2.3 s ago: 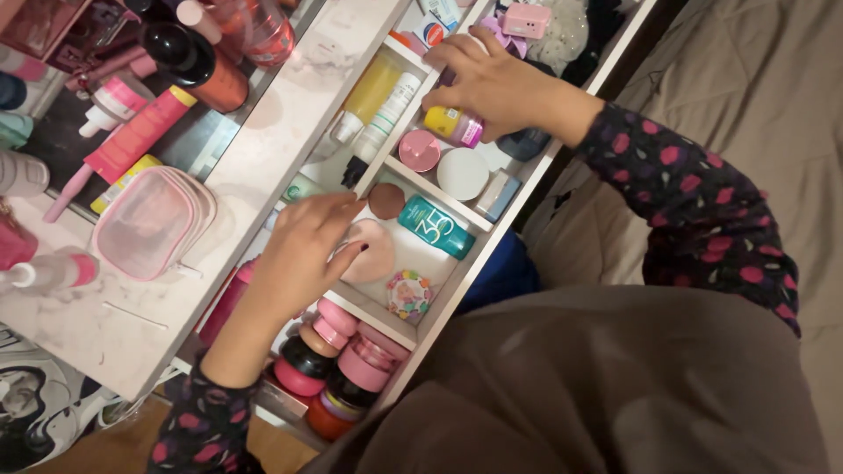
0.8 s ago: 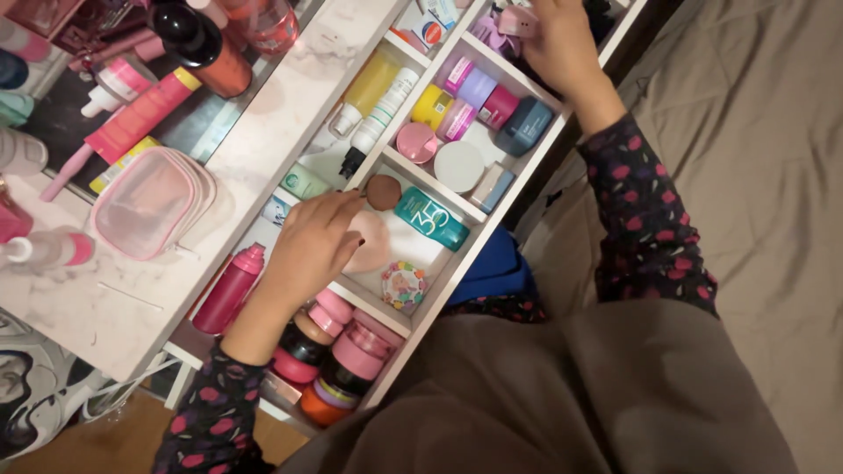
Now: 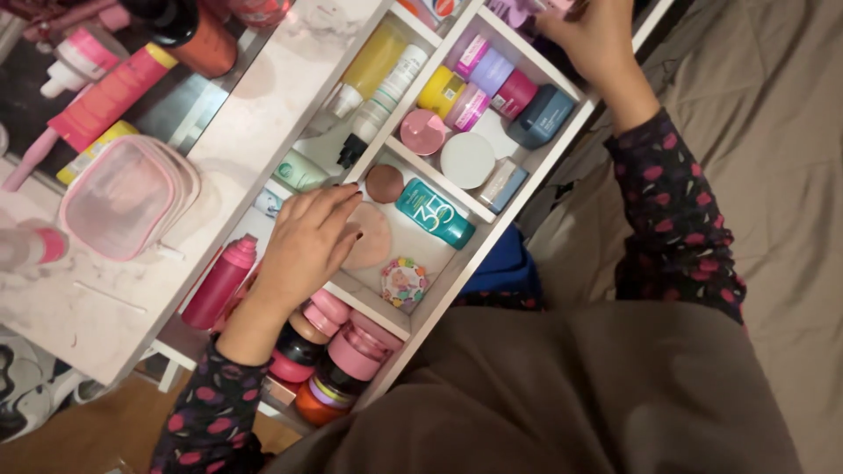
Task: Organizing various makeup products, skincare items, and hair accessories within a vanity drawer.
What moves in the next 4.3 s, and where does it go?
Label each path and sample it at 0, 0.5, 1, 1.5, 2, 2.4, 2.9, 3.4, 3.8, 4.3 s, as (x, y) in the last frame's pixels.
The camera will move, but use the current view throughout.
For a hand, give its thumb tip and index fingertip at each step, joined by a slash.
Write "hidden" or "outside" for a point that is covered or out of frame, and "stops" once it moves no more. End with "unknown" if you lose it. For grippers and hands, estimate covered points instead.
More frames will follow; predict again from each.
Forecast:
pink rectangular hair clip: (558, 5) outside outside outside outside outside outside outside outside hidden
left hand: (353, 236)/(357, 196) (366, 319)/(369, 270) (404, 355)/(406, 309) (405, 344)/(408, 304) (428, 332)/(440, 299) (422, 328)/(447, 302) (418, 329)/(446, 306) (424, 326)/(449, 305) (422, 327)/(449, 305) (441, 334)/(458, 291)
right hand: (546, 20)/(562, 1) (482, 91)/(486, 52) (396, 199)/(375, 193) (382, 219)/(373, 210) (335, 183)/(314, 172) (462, 80)/(453, 41) (568, 54)/(572, 32) outside outside (487, 19)/outside

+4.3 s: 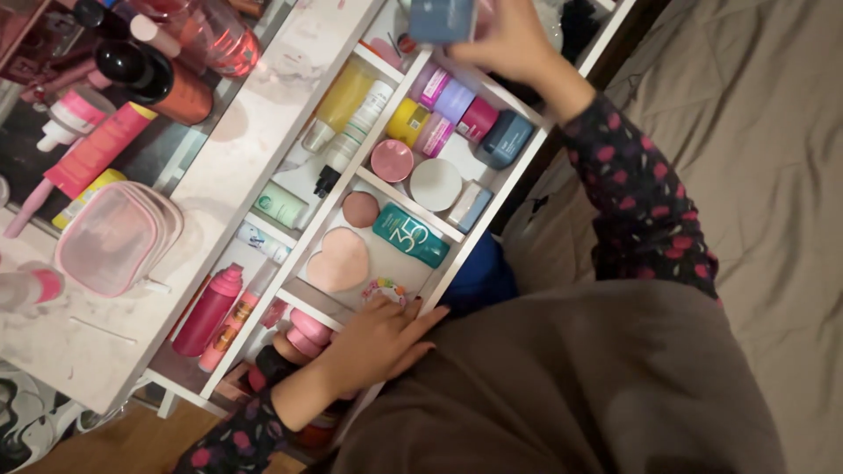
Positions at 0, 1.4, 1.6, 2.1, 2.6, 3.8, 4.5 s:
blue square powder jar: (445, 20) (360, 261) (385, 219) (504, 129) (544, 114) stops
left hand: (428, 348)/(442, 306) (330, 309)/(322, 271) (393, 256)/(357, 190) (434, 200)/(446, 161) (454, 212)/(476, 179) (419, 167)/(432, 161) (454, 151)/(454, 126)
right hand: (456, 56)/(461, 23) (407, 266)/(355, 226) (429, 237)/(389, 179) (509, 141)/(524, 90) (555, 133)/(568, 78) stops

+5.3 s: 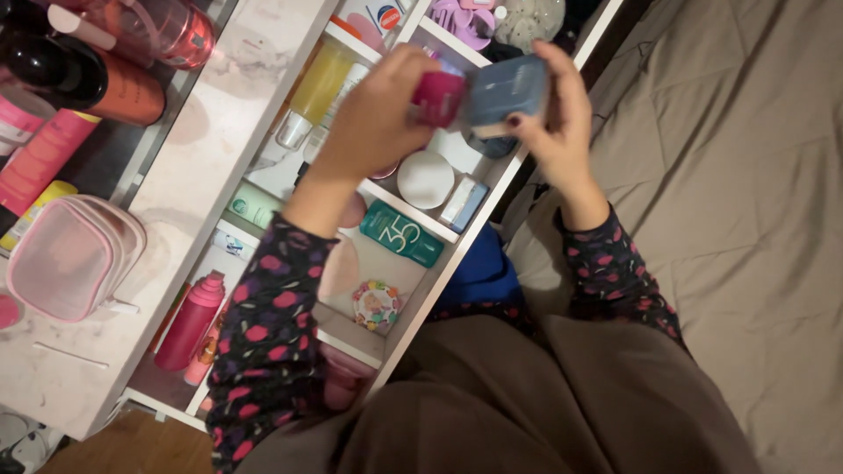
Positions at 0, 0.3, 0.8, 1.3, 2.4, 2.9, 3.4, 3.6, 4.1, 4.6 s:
blue square powder jar: (507, 96) (477, 103) (467, 102) stops
small magenta jar: (437, 99) (395, 112) (418, 122) (467, 146) (472, 121) (486, 124) (474, 154) (483, 153) (534, 131) (507, 116)
translucent pink-purple jar: (423, 119) (423, 119) (423, 119) (423, 119) (423, 119) (423, 119) (423, 119) (423, 119) (430, 124) (447, 90)
left hand: (426, 126)/(441, 74) (382, 136)/(388, 81) (411, 146)/(414, 93) (476, 177)/(447, 131) (371, 148)/(376, 135) (397, 149)/(396, 129) (413, 115)/(425, 94) (425, 107)/(436, 101) (413, 113)/(433, 104) (421, 81)/(447, 45)
right hand: (528, 115)/(548, 43) (462, 136)/(486, 62) (460, 134)/(477, 65) (485, 172)/(462, 127) (485, 155)/(463, 91) (498, 151)/(485, 92) (494, 169)/(449, 149) (499, 174)/(457, 146) (539, 161)/(529, 108) (508, 154)/(508, 93)

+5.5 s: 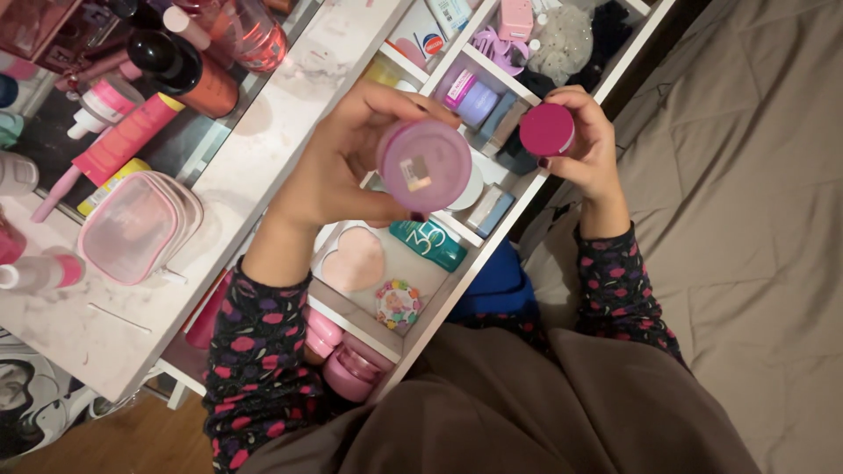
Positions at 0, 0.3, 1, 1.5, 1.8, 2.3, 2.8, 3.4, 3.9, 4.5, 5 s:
small magenta jar: (548, 130) (548, 132) (474, 169) (453, 139) stops
translucent pink-purple jar: (425, 166) (403, 144) (392, 140) (327, 199) (252, 233) (272, 191) (281, 200) (303, 212) (282, 196) (221, 269) (143, 341)
left hand: (414, 212)/(414, 128) (394, 200)/(408, 122) (400, 175)/(387, 76) (375, 225)/(321, 152) (314, 227)/(262, 192) (255, 190)/(319, 176) (270, 180)/(325, 182) (264, 196)/(311, 173) (269, 183)/(309, 162) (254, 271)/(250, 231) (168, 357)/(142, 327)
right hand: (547, 159)/(552, 103) (544, 161)/(551, 104) (484, 196)/(478, 149) (357, 191)/(332, 146) (293, 215)/(275, 178) (294, 239)/(216, 181) (310, 221)/(252, 182) (354, 146)/(301, 138) (310, 231)/(256, 205) (271, 294)/(186, 261) (186, 336)/(111, 323)

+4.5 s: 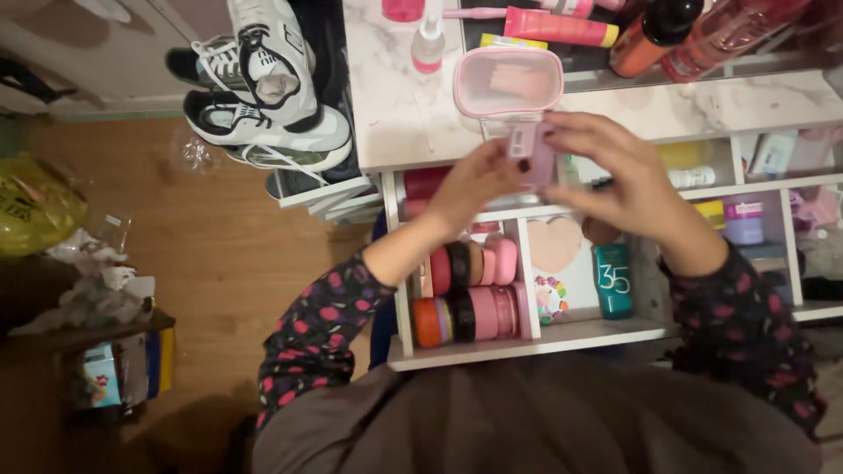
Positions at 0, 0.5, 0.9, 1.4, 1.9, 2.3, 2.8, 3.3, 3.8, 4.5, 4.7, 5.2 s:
small magenta jar: (709, 243) (709, 243) (709, 243) (709, 243) (709, 243) (709, 243) (709, 243) (709, 243) (709, 243) (750, 245) (735, 245) (734, 248)
translucent pink-purple jar: (531, 153) (433, 136) (454, 112) outside outside outside outside outside hidden hidden hidden hidden
left hand: (518, 173)/(527, 143) (434, 164)/(425, 123) outside outside outside outside outside outside (386, 20)/outside (661, 244)/(695, 220) stops
right hand: (547, 207)/(557, 130) (459, 165)/(439, 102) (471, 130)/(463, 81) outside outside outside outside (805, 93)/(789, 78) (774, 275)/(768, 236) (724, 257)/(740, 228) (711, 256)/(720, 231) (728, 248)/(749, 244)

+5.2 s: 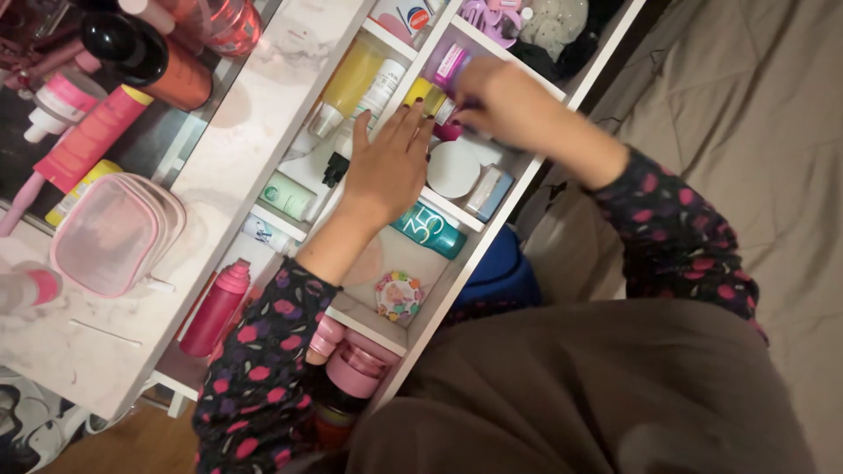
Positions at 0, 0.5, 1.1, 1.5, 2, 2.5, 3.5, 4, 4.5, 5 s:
blue square powder jar: (349, 139) (349, 139) (349, 139) (510, 130) (544, 128) stops
blue square powder jar: (490, 192) (490, 192) (490, 192) (490, 192) (493, 199) (509, 183) (513, 97) (504, 109) stops
dark navy rounded jar: (499, 109) (514, 125) (518, 125) (546, 93) (520, 88) (520, 89) (586, 59) (495, 179) (482, 190) (576, 98)
left hand: (422, 158)/(425, 120) (491, 146)/(481, 109) (491, 145)/(474, 117) (504, 163)/(488, 132) (463, 234)/(504, 175) (481, 222)/(517, 165) (526, 114)/(494, 90) (444, 193)/(468, 154) (437, 192)/(465, 158) (489, 128)/(495, 92)
right hand: (463, 110)/(471, 91) (508, 161)/(544, 109) (508, 153)/(550, 92) (528, 123)/(580, 62) (505, 117)/(547, 57) (515, 113)/(549, 54) (562, 78)/(632, 29) (486, 206)/(501, 143) (471, 220)/(494, 164) (560, 117)/(618, 72)

